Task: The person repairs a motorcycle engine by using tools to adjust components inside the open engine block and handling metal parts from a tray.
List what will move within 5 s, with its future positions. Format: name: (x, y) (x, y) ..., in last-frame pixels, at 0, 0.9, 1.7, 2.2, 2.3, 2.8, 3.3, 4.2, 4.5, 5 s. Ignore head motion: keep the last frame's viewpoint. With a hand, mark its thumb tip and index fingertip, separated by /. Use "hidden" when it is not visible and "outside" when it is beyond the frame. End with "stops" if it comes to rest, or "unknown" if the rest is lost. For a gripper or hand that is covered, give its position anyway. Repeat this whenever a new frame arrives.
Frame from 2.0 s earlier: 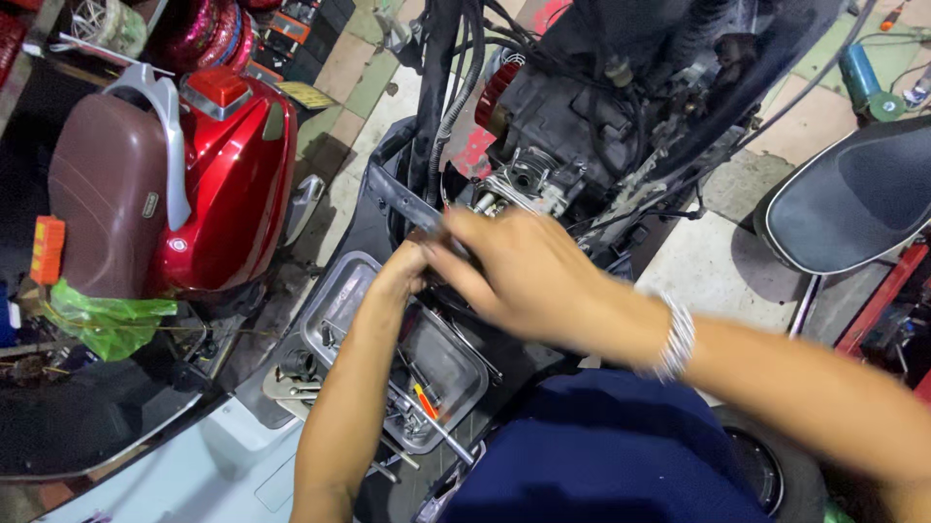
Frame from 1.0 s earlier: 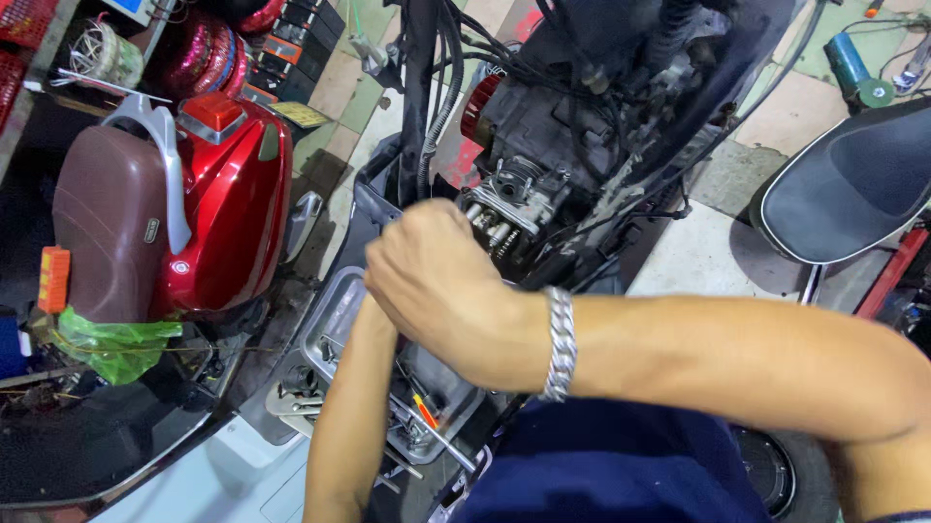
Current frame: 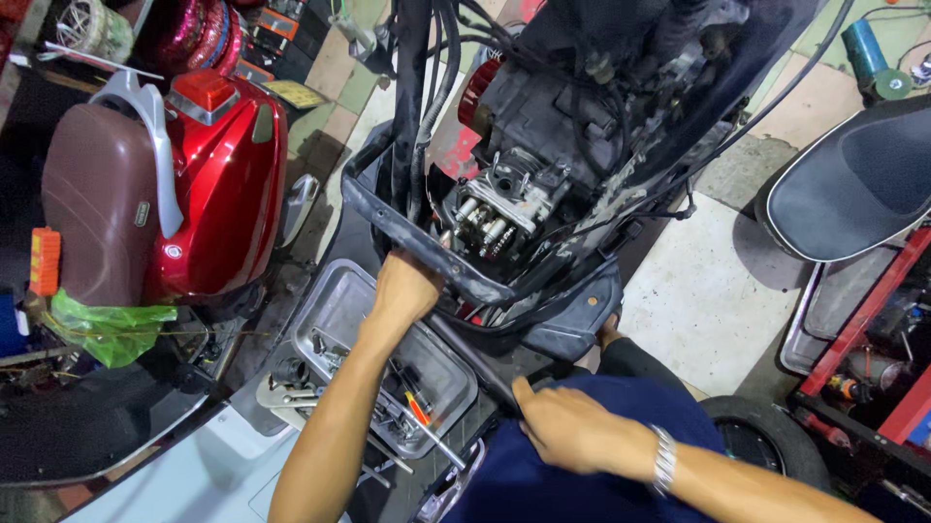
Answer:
dark L-shaped wrench handle: (473, 356) (383, 246) (450, 304) (480, 351) (476, 348) (438, 319) (385, 259) (405, 278) (416, 289) (472, 317)
silver socket with extension: (454, 230) hidden (458, 218) (459, 219) (458, 217) (439, 246) (446, 237) (459, 220) stops
left hand: (445, 250)/(436, 247) (425, 220)/(441, 248) (453, 223)/(458, 244) (453, 227)/(441, 228) (454, 227)/(440, 228) (440, 264)/(439, 258) (420, 225)/(442, 243) (428, 222)/(441, 237) (445, 227)/(450, 249) (449, 226)/(452, 253)
right hand: (529, 420)/(526, 383) (293, 184)/(316, 169) (467, 343)/(503, 345) (516, 404)/(518, 368) (517, 402)/(515, 361) (463, 363)/(460, 330) (281, 207)/(310, 191) (321, 214)/(362, 251) (419, 316)/(452, 336) (508, 403)/(551, 408)

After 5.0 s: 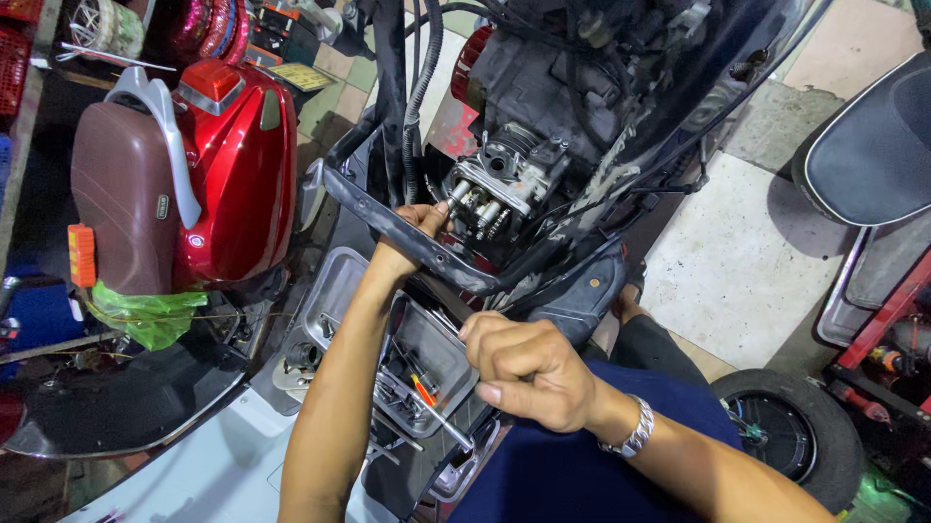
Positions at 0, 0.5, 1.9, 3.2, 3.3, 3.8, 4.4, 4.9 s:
dark L-shaped wrench handle: (448, 302) (455, 313) (345, 257) (450, 299) (454, 300) (457, 308) (497, 337) (476, 335)
silver socket with extension: (455, 196) (452, 199) (453, 213) (478, 223) stops
left hand: (445, 203)/(451, 231) (444, 206)/(443, 234) (429, 209)/(441, 218) (467, 235)/(474, 262) (471, 231)/(480, 257) (476, 230)/(479, 256) (479, 228)/(466, 231) (469, 233)/(475, 257)
right hand: (483, 391)/(530, 395) (502, 406)/(551, 407) (290, 270)/(349, 277) (477, 395)/(547, 390) (467, 389)/(540, 381) (479, 362)/(491, 350) (513, 367)/(522, 354) (518, 389)/(519, 357)

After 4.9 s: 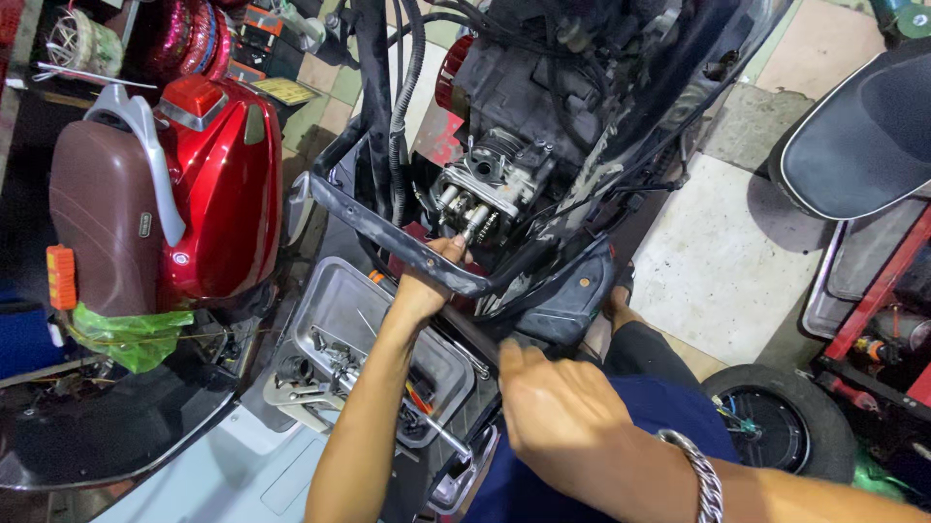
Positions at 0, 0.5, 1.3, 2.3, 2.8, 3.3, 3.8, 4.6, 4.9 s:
dark L-shaped wrench handle: (474, 337) (483, 332) (485, 350) (481, 337) (498, 344) (481, 354) (434, 300) (481, 379) (453, 412)
silver socket with extension: (471, 227) (475, 224) (466, 226) (472, 229) (471, 221) (456, 243) (467, 244) stops
left hand: (464, 236)/(470, 261) (466, 233)/(474, 258) (458, 238)/(452, 249) (464, 234)/(469, 261) (464, 232)/(457, 244) (453, 247)/(445, 260) (461, 253)/(455, 261) (470, 252)/(454, 267) (472, 252)/(462, 258)
right hand: (518, 389)/(518, 357) (539, 379)/(535, 355) (521, 393)/(523, 372) (526, 377)/(524, 355) (519, 378)/(519, 357) (514, 399)/(503, 365) (460, 361)/(460, 345) (519, 414)/(499, 377) (530, 453)/(505, 417)

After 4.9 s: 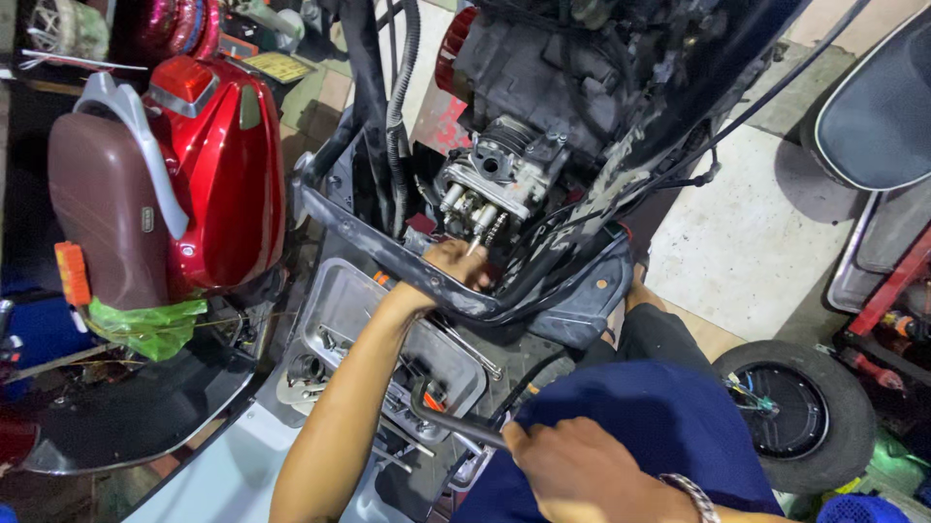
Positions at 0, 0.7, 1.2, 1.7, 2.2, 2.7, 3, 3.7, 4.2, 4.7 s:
dark L-shaped wrench handle: (465, 427) (485, 395) (504, 379) (490, 361) (478, 338) (439, 304) (332, 271) (493, 344) (392, 351) hidden
left hand: (480, 254)/(469, 259) (472, 266)/(470, 261) (467, 271)/(474, 252) (475, 270)/(460, 265) (472, 265)/(472, 271) (467, 269)/(475, 276) (354, 249)/(360, 278) (472, 260)/(472, 255) (470, 250)/(466, 264) (466, 256)/(469, 276)
right hand: (545, 469)/(519, 430) (536, 437)/(537, 424) (552, 418)/(556, 400) (529, 396)/(540, 383) (509, 380)/(520, 357) (445, 391)/(448, 382) (413, 371)/(408, 347) (516, 397)/(533, 374) (385, 393)/(404, 380) (276, 299)/(275, 289)

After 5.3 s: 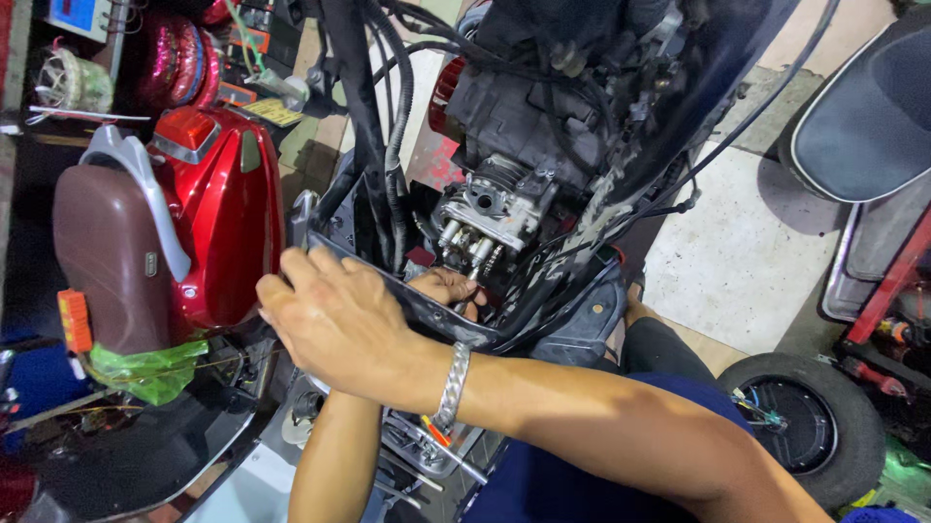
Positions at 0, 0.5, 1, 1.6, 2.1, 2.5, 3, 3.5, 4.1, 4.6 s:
dark L-shaped wrench handle: hidden (285, 272) (507, 387) (486, 389) (481, 373) (477, 361) (511, 393) (499, 389) (478, 382) (511, 382)
left hand: (474, 286)/(480, 305) (480, 273)/(486, 291) (486, 274)/(488, 287) (479, 281)/(477, 283) (481, 271)/(487, 278) (479, 276)/(482, 286) (480, 278)/(473, 277) (476, 276)/(485, 292) (489, 267)/(482, 279) (483, 275)/(477, 278)
right hand: (273, 310)/(283, 302) (271, 279)/(281, 266) (558, 474)/(581, 473) (511, 519)/(534, 505) (304, 340)/(341, 349) (482, 431)/(515, 432) (563, 491)/(614, 475) (293, 358)/(279, 345) (434, 394)/(439, 389) (554, 469)/(603, 466)

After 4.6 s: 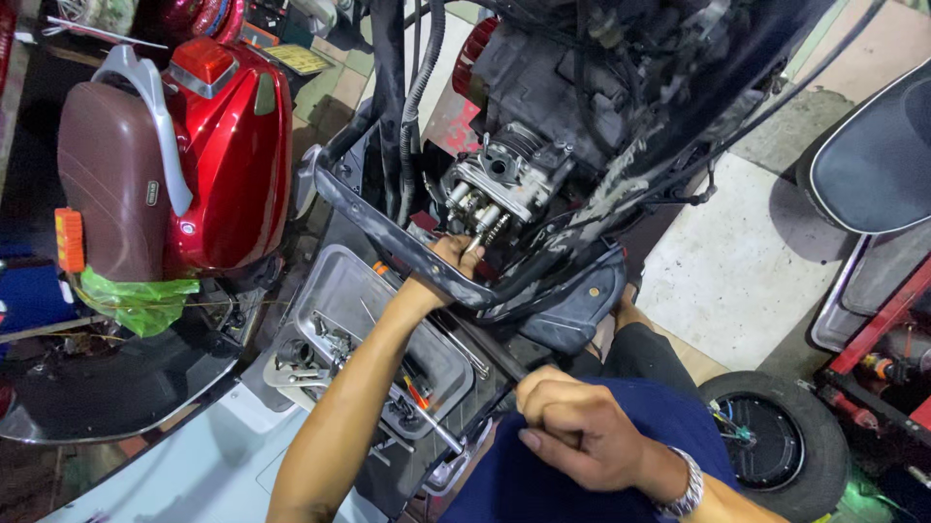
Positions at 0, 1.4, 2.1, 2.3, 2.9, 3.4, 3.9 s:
dark L-shaped wrench handle: (492, 349) (462, 351) (472, 338) (378, 303) (339, 275) (409, 321) (491, 377)
right hand: (523, 437)/(573, 439) (425, 372)/(461, 364) (491, 440)/(523, 432) (353, 318)/(344, 302) (298, 281)/(319, 273) (383, 338)/(395, 326) (468, 397)/(476, 390)

